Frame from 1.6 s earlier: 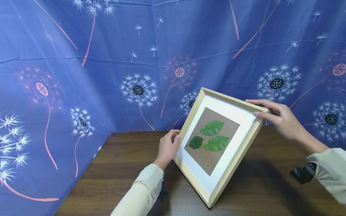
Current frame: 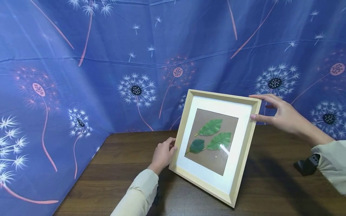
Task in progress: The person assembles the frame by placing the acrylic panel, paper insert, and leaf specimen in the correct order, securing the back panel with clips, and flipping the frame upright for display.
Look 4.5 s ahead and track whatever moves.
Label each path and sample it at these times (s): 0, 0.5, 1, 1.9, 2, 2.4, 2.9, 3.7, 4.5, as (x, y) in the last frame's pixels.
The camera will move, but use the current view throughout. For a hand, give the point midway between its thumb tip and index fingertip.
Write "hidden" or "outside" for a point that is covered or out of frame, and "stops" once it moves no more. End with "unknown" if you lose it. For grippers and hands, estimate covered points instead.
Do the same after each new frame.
wooden picture frame with green leaves: (212, 142) (210, 141) (210, 141) (213, 133) (214, 133) (213, 134) (210, 134) stops
right hand: (255, 105) (257, 111) (253, 130) (249, 119) (250, 119) (249, 119) (246, 120) (248, 125) (244, 128)

